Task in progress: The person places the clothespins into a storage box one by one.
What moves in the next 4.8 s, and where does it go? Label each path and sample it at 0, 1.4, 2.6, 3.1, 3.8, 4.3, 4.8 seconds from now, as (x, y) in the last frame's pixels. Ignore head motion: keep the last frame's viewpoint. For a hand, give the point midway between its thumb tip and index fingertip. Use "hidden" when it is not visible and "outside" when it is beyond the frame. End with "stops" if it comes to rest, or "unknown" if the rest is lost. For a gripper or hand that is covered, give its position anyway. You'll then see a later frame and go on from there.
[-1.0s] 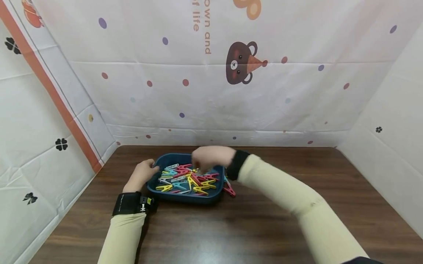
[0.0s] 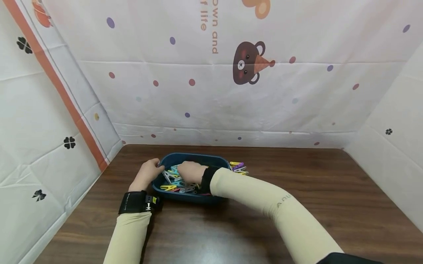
red clothespin: hidden (232, 188) (215, 162) (214, 167) (214, 172) stops
right hand: (184, 183) (236, 193) (219, 161) (206, 169) (215, 159) (239, 173) (227, 182)

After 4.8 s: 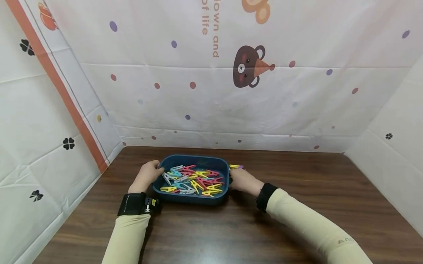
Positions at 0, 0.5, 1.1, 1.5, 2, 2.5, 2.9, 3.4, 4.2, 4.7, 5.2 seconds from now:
teal clothespin: (232, 183) (232, 181) (208, 160) (191, 173) (195, 176) stops
yellow clothespin: (237, 179) (237, 179) (237, 179) (237, 179) (237, 179) (237, 179) (237, 179) (241, 179) (222, 151) (201, 171) (185, 186)
right hand: (226, 185) (232, 184) (211, 164) (196, 175) (197, 170) (224, 163) (245, 175) (245, 181) (226, 157) (185, 189) (202, 169)

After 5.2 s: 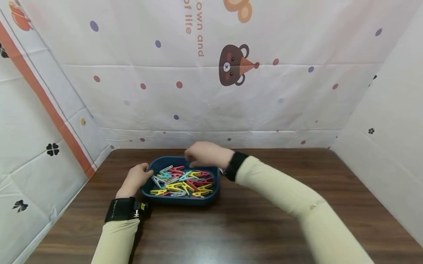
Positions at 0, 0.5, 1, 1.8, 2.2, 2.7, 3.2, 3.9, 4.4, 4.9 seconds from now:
pale gray clothespin: (231, 171) (231, 171) (230, 172) (218, 150) (172, 175) (171, 180) stops
purple clothespin: (228, 167) (228, 167) (228, 167) (228, 167) (228, 167) (228, 167) (227, 168) (227, 170) (230, 165) (193, 174)
right hand: (191, 168) (235, 171) (234, 173) (221, 153) (173, 176) (168, 177) (219, 168) (230, 172) (230, 169) (195, 180)

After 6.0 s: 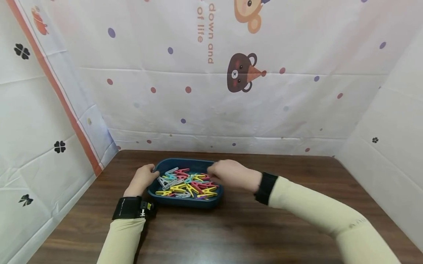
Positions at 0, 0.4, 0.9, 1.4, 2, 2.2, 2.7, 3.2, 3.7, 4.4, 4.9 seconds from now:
yellow clothespin: (230, 169) (230, 169) (230, 169) (230, 172) (194, 165) (193, 175) (198, 177) stops
gray clothespin: (226, 174) (226, 174) (226, 174) (226, 174) (226, 174) (226, 174) (226, 174) (226, 174) (226, 174) (224, 174) (220, 161)
right hand: (212, 183) (244, 193) (236, 174) (232, 173) (196, 166) (193, 174) (191, 175) (223, 164) (229, 171) (221, 171) (215, 158)

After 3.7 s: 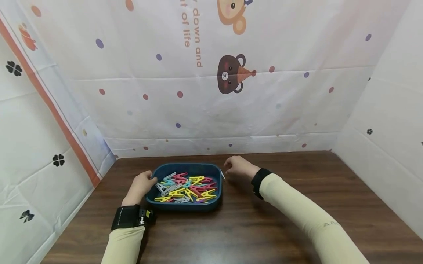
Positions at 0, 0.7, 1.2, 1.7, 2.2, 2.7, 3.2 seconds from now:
gray clothespin: (223, 176) (222, 175) (216, 163) (187, 194) (188, 195) (191, 195) (191, 195)
left hand: (152, 182) (152, 182) (151, 182) (151, 181) (151, 181) (153, 181) (162, 168)
right hand: (226, 171) (218, 172) (211, 160) (188, 197) (183, 193) (227, 195) (259, 187)

